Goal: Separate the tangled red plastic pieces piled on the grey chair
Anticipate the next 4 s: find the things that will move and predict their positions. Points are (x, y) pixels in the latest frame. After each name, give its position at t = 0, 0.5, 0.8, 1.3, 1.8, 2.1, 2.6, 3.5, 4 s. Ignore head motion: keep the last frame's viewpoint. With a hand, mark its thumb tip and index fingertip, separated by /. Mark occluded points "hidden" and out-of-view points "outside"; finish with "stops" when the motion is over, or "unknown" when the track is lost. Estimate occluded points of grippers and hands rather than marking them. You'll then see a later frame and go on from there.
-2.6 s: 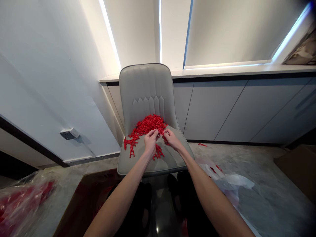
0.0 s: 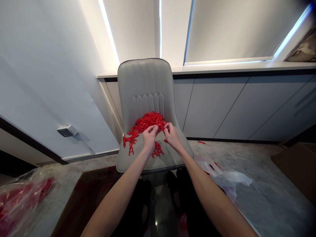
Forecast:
left hand: (158, 126)/(158, 126) (157, 127)/(157, 126) (158, 127)/(157, 126) (157, 127)/(156, 126) (157, 126)/(157, 124) (157, 127)/(156, 124) (159, 128)/(157, 126) (135, 136)/(135, 136) (134, 139)/(132, 138)

